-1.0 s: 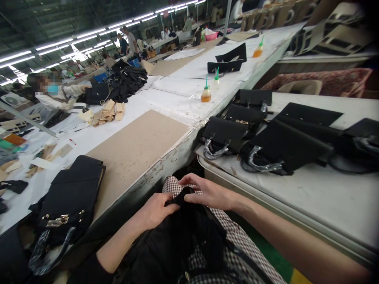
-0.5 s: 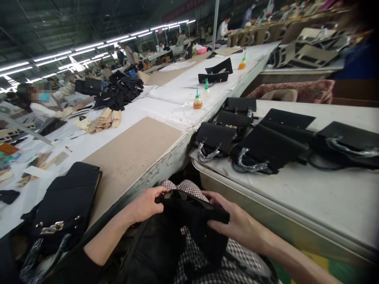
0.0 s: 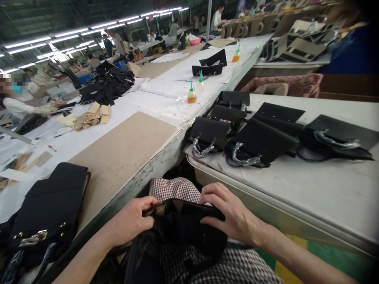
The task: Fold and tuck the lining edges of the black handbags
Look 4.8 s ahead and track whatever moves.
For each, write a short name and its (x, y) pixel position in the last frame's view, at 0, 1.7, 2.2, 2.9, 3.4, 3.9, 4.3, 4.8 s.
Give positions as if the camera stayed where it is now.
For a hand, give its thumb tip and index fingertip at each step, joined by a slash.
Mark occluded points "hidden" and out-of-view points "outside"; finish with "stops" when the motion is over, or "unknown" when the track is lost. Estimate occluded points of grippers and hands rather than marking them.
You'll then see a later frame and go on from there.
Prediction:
black handbag with exposed lining: (181, 233) (189, 221) (187, 223) (181, 226) (189, 220) (194, 221) stops
left hand: (153, 222)/(167, 212) (171, 201)/(174, 199) unknown
right hand: (205, 215)/(201, 204) (208, 202)/(211, 204) (201, 208)/(196, 213) (195, 207)/(186, 206) (205, 207)/(201, 194) (219, 203)/(211, 202) (216, 199)/(206, 193) (215, 198)/(210, 201)

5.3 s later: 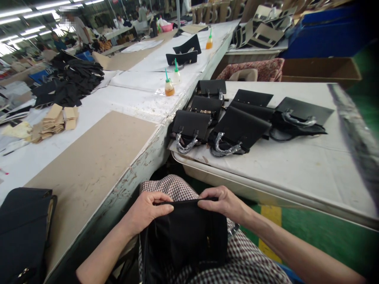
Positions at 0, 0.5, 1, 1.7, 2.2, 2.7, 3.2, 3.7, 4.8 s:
black handbag with exposed lining: (186, 235) (184, 243) (187, 247) (174, 249) (172, 259) (175, 264) (173, 274) outside outside
left hand: (173, 209)/(174, 207) (172, 215)/(173, 215) (175, 214)/(176, 214) (142, 226)/(139, 236) (143, 236)/(145, 237) (144, 227)/(138, 243) (127, 250)/(113, 276) (119, 277)/outside outside
right hand: (200, 203)/(199, 206) (188, 210)/(198, 215) (203, 210)/(188, 204) (158, 223)/(146, 213) (151, 229)/(153, 227) (150, 230)/(151, 230) (147, 232)/(156, 233) (130, 274)/(121, 264) (128, 278)/(140, 261)

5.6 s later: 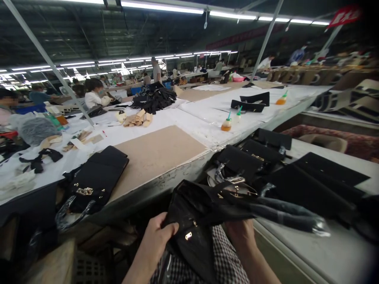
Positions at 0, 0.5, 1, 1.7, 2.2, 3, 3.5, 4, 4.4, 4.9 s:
black handbag with exposed lining: (201, 217) (194, 230) (173, 231) (171, 226) (173, 231) (176, 236) (174, 240) (179, 240) (177, 234) (196, 233)
left hand: (180, 225)/(179, 221) (172, 233)/(175, 239) (154, 227)/(154, 226) (148, 219)/(147, 226) (164, 207)/(152, 217) (146, 231)/(132, 254) (159, 217)/(157, 226) (182, 205)/(177, 208) (174, 207)/(173, 208) (174, 212)/(174, 210)
right hand: (233, 201)/(230, 194) (225, 200)/(219, 194) (173, 207)/(174, 204) (169, 198)/(173, 200) (170, 201)/(166, 202) (172, 204)/(171, 205) (174, 206)/(173, 206) (178, 207)/(177, 205) (187, 220)/(185, 192) (229, 231)/(221, 204)

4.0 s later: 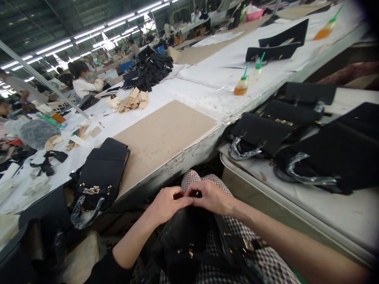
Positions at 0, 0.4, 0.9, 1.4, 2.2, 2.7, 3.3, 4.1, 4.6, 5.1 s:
black handbag with exposed lining: (194, 241) (191, 234) (214, 237) (223, 236) (228, 232) (232, 237) (229, 237) (229, 238) (228, 243) (230, 238)
left hand: (194, 200)/(188, 202) (185, 201)/(184, 202) (185, 210)/(185, 205) (208, 215)/(214, 198) (214, 207)/(218, 200) (215, 211)/(219, 206) (214, 209)/(214, 206) (217, 206)/(215, 208) stops
right hand: (189, 201)/(188, 199) (201, 219)/(196, 185) (265, 242)/(246, 199) (263, 222)/(242, 212) (251, 215)/(244, 213) (257, 226)/(254, 223) (257, 221)/(260, 225) (254, 215)/(250, 210) (226, 209)/(229, 216) (252, 218)/(241, 218)

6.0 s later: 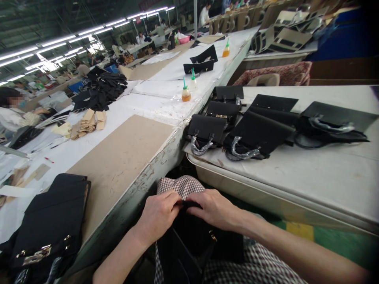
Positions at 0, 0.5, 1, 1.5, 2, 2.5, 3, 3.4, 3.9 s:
left hand: (178, 204)/(181, 205) (175, 206)/(172, 204) (176, 206)/(174, 206) (175, 207)/(172, 206) (176, 207)/(181, 204) (181, 206)/(186, 206) (168, 216)/(171, 204) (164, 210)/(164, 215) (164, 212)/(161, 221)
right hand: (190, 210)/(190, 208) (189, 202)/(188, 198) (188, 200)/(186, 201) (189, 202)/(186, 204) (191, 202)/(188, 205) (190, 203)/(188, 203) (184, 212)/(178, 203) (174, 215)/(171, 205) (170, 212)/(169, 215)

